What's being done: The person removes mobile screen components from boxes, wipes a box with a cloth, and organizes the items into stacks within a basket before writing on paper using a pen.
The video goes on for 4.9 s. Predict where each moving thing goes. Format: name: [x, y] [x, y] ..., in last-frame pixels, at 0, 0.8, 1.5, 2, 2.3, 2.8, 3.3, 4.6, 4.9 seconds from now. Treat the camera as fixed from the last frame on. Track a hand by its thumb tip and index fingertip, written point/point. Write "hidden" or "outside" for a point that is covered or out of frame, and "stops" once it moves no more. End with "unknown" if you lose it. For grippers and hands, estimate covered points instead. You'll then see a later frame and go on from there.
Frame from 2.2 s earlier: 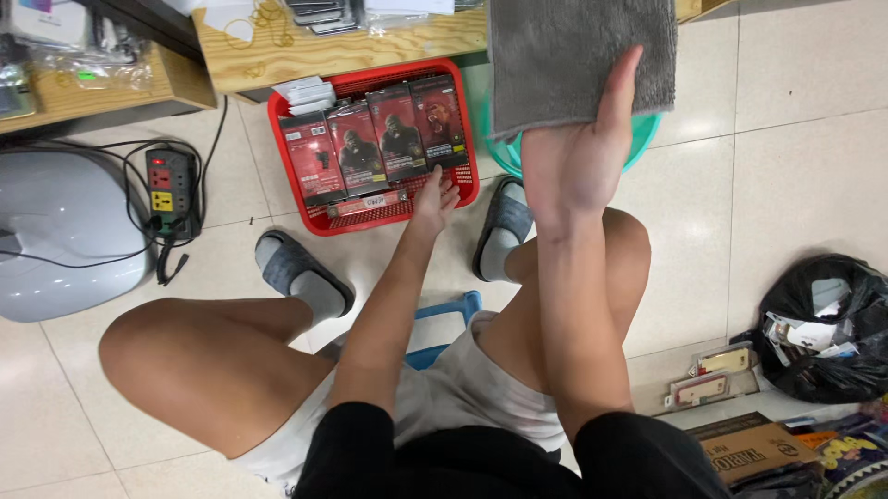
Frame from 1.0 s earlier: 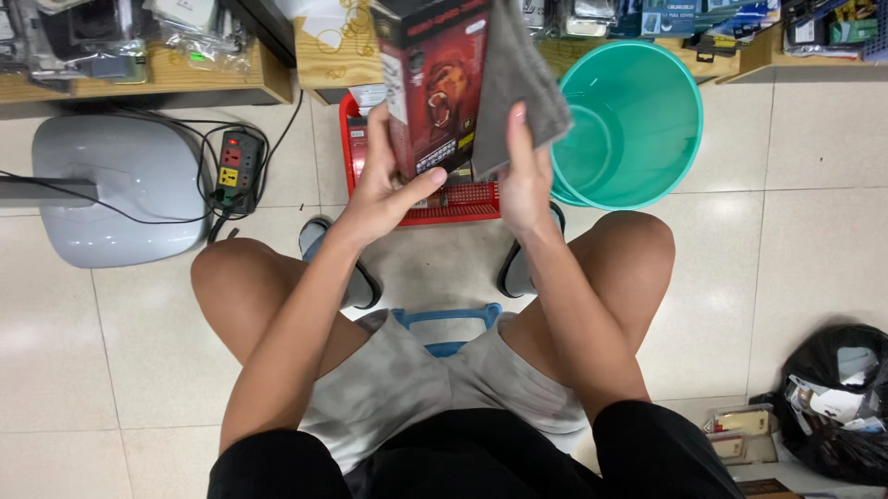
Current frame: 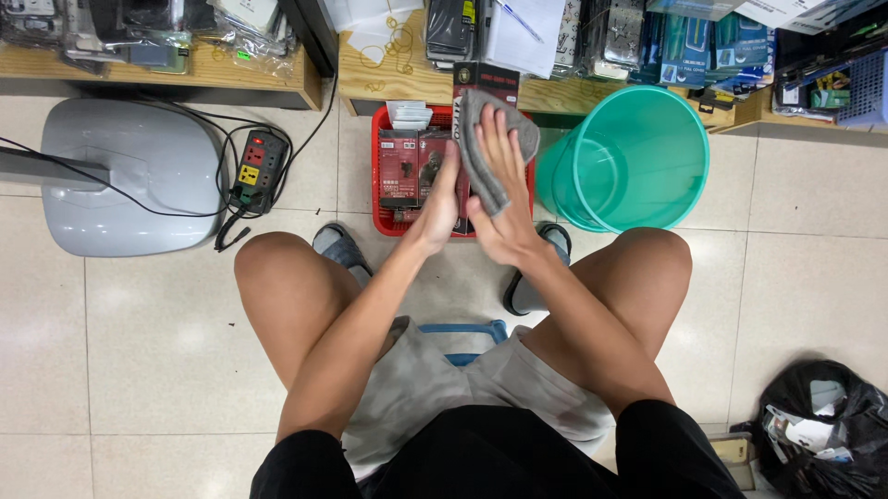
gray cleaning cloth: [488, 141] [531, 140] [589, 91] [531, 145] [527, 153] [479, 155] [574, 91] [546, 117] [567, 94]
red and black tempered glass box: [481, 118] [445, 108] [511, 171] [451, 101] [465, 102] [454, 133] [504, 198] [484, 165] [505, 199]
left hand: [456, 131]/[470, 123] [440, 121]/[442, 97] [505, 173]/[490, 129] [459, 117]/[441, 84] [458, 99]/[405, 58] [425, 101]/[432, 98] [511, 167]/[517, 139] [489, 130]/[464, 84] [512, 171]/[504, 111]
right hand: [464, 206]/[471, 128] [569, 178]/[539, 147] [590, 129]/[592, 56] [589, 145]/[527, 110] [487, 162]/[515, 115] [475, 200]/[471, 134] [581, 123]/[580, 62] [533, 138]/[544, 88] [617, 103]/[574, 87]

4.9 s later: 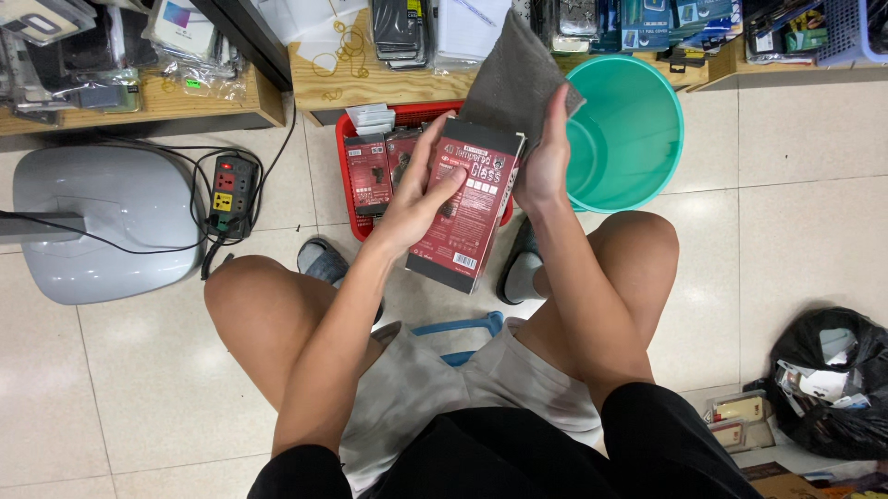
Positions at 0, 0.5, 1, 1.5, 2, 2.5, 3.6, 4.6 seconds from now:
gray cleaning cloth: [515, 86] [423, 164] [404, 214] [522, 134] [470, 137] [522, 134] [624, 104] [611, 145]
red and black tempered glass box: [466, 204] [366, 136] [355, 135] [377, 94] [439, 168] [427, 135] [413, 131] [423, 135]
left hand: [464, 177]/[448, 115] [333, 109]/[328, 133] [312, 119]/[315, 138] [377, 104]/[339, 82] [428, 186]/[433, 139] [443, 159]/[411, 131] [421, 132]/[388, 112] [433, 139]/[401, 116]
right hand: [564, 91]/[522, 76] [441, 204]/[425, 143] [404, 246]/[383, 217] [562, 140]/[558, 136] [465, 183]/[453, 139] [552, 105]/[551, 127] [665, 85]/[653, 86] [635, 85]/[654, 104]

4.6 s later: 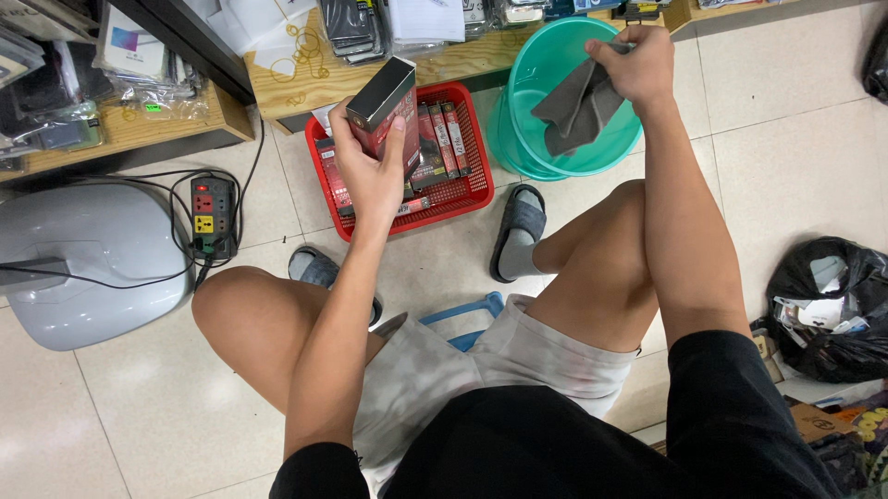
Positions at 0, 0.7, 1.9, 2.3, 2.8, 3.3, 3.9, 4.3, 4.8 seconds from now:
gray cleaning cloth: [577, 105] [530, 102] stops
red and black tempered glass box: [386, 115] [419, 140] [361, 128] [358, 125] [356, 123] [397, 122] [404, 111] [366, 99] [367, 98]
left hand: [396, 117]/[361, 99] [419, 151]/[393, 116] [426, 174]/[409, 99] [416, 172]/[422, 107] [414, 163]/[414, 99] [415, 156]/[381, 86] [423, 146]/[387, 92] [420, 131]/[375, 94] [422, 132]/[381, 117]
right hand: [590, 41]/[611, 58] [459, 120]/[442, 70] [430, 147]/[425, 97] [440, 150]/[434, 110] [443, 145]/[430, 118] [453, 131]/[433, 118] [445, 103]/[425, 107] [411, 129]/[409, 117] [410, 128]/[414, 134]

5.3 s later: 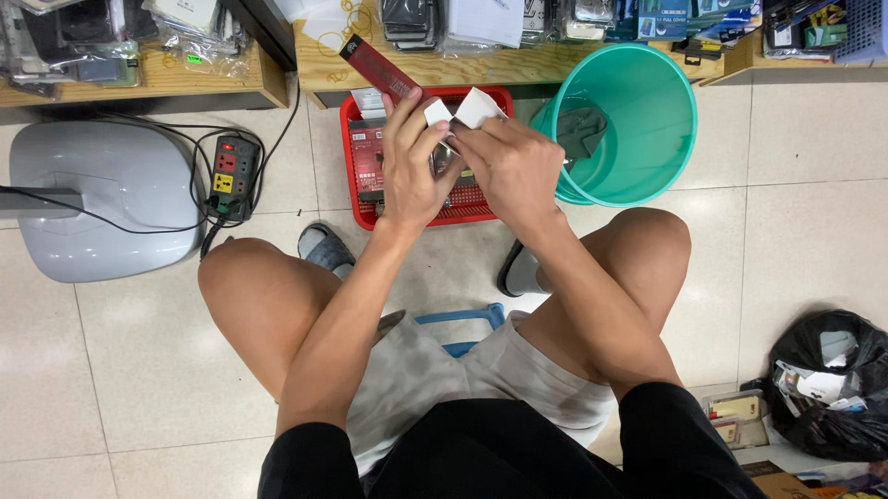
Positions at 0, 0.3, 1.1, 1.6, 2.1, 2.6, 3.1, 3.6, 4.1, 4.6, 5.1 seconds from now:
red and black tempered glass box: [413, 94] [418, 94] [398, 75] [422, 105] [451, 172] [459, 188] [454, 193] stops
white sleeve marked XS 11 PRO: hidden hidden [444, 143] [593, 51] [592, 78] [585, 72] [461, 121] [429, 123] [454, 91] [460, 96] [451, 94]
bunch of white labeled sleeves: hidden hidden [441, 151] [539, 125] [548, 124] [539, 125] [463, 188] [400, 99] [390, 85] [391, 88] [398, 99]
left hand: [459, 136]/[442, 124] [459, 136]/[433, 116] [444, 115]/[398, 85] [453, 126]/[408, 94] [463, 160]/[439, 161] [460, 191]/[437, 194] [373, 109]/[435, 116] [409, 134]/[422, 115] [387, 105]/[394, 99] [363, 92]/[377, 95] [377, 111]/[376, 95]
right hand: [458, 129]/[464, 139] [457, 131]/[467, 142] [470, 167]/[466, 156] [640, 67]/[624, 63] [669, 59]/[647, 85] [657, 48]/[643, 78] [508, 84]/[509, 99] [462, 102]/[476, 51] [442, 104]/[447, 107] [457, 105]/[470, 94] [442, 110]/[450, 89]

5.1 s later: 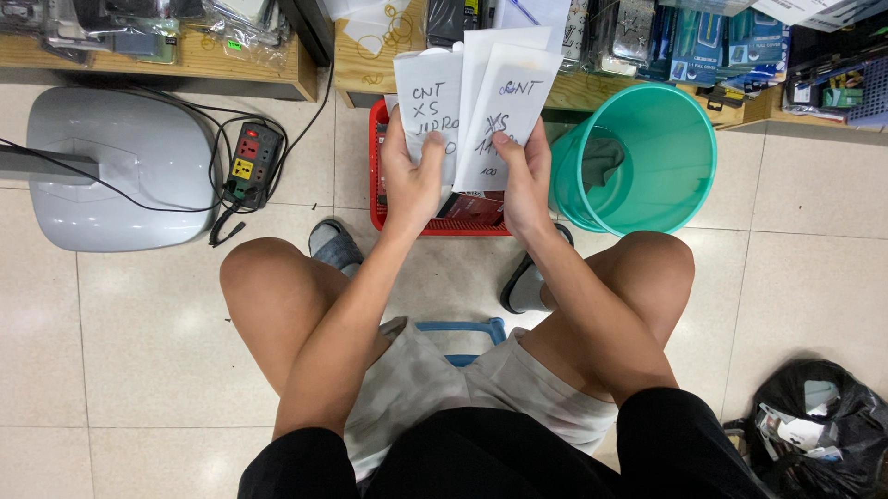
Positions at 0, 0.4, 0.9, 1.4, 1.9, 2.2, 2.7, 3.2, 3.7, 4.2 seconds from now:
white sleeve marked XS 11 PRO: [505, 118] [453, 127] [413, 103] [382, 159] [380, 84] [440, 123] [465, 133] [494, 156] [506, 202] [497, 221]
bunch of white labeled sleeves: [438, 111] [418, 86] [398, 98] [381, 171] [392, 157] stops
screen protector with yellow printed film: hidden hidden hidden hidden hidden hidden [458, 62] [510, 90] [558, 141] [631, 111]
left hand: [431, 125]/[433, 109] [440, 117]/[450, 114] [407, 103]/[372, 80] [468, 150]/[459, 125] [432, 111]/[409, 83] [434, 106]/[420, 74] [469, 110]/[477, 121] [505, 133]/[502, 144] [522, 195]/[522, 193] [520, 217]/[519, 221]
right hand: [495, 132]/[505, 113] [471, 136]/[469, 102] [432, 122]/[434, 118] [382, 135]/[384, 140] [412, 117]/[410, 120] [462, 146]/[454, 148] [468, 193]/[462, 198] [554, 131]/[541, 126] [595, 113]/[591, 121] [663, 123]/[602, 67]

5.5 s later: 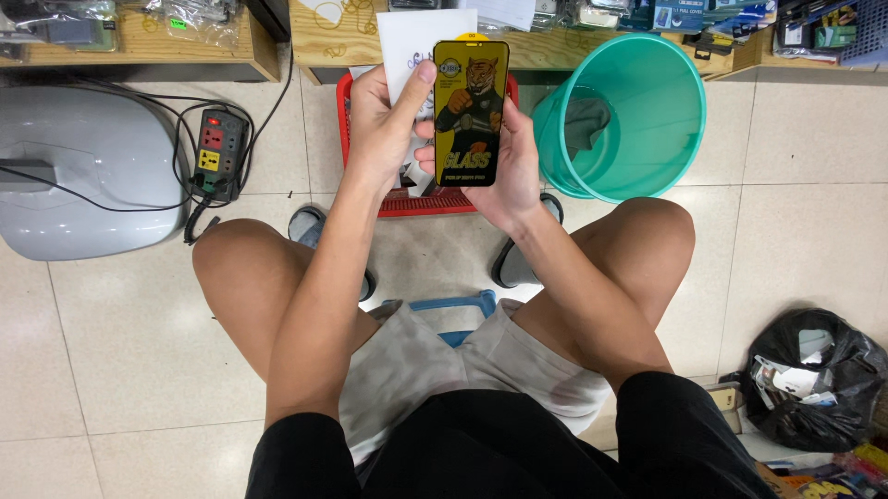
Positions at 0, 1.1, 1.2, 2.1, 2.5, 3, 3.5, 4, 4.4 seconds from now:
white sleeve marked XS 11 PRO: [418, 69] [418, 68] [419, 68] [427, 88] [429, 90] [450, 90] [422, 83] [415, 89] [408, 86]
screen protector with yellow printed film: [469, 114] [468, 111] [473, 108] [479, 123] [481, 127] [483, 62] [459, 80] stops
left hand: [432, 67]/[435, 92] [431, 65]/[436, 88] [429, 63]/[441, 78] [447, 91]/[446, 113] [455, 102]/[456, 111] [427, 67]/[446, 79] [430, 68]/[439, 83] [425, 65]/[433, 77] [422, 62]/[431, 78]
right hand: [507, 103]/[439, 97] [503, 102]/[447, 88] [510, 98]/[449, 83] [511, 103]/[446, 109] [513, 105]/[454, 102] [499, 93]/[497, 67] [499, 92]/[497, 61] [495, 98]/[494, 71] [488, 100]/[491, 73]

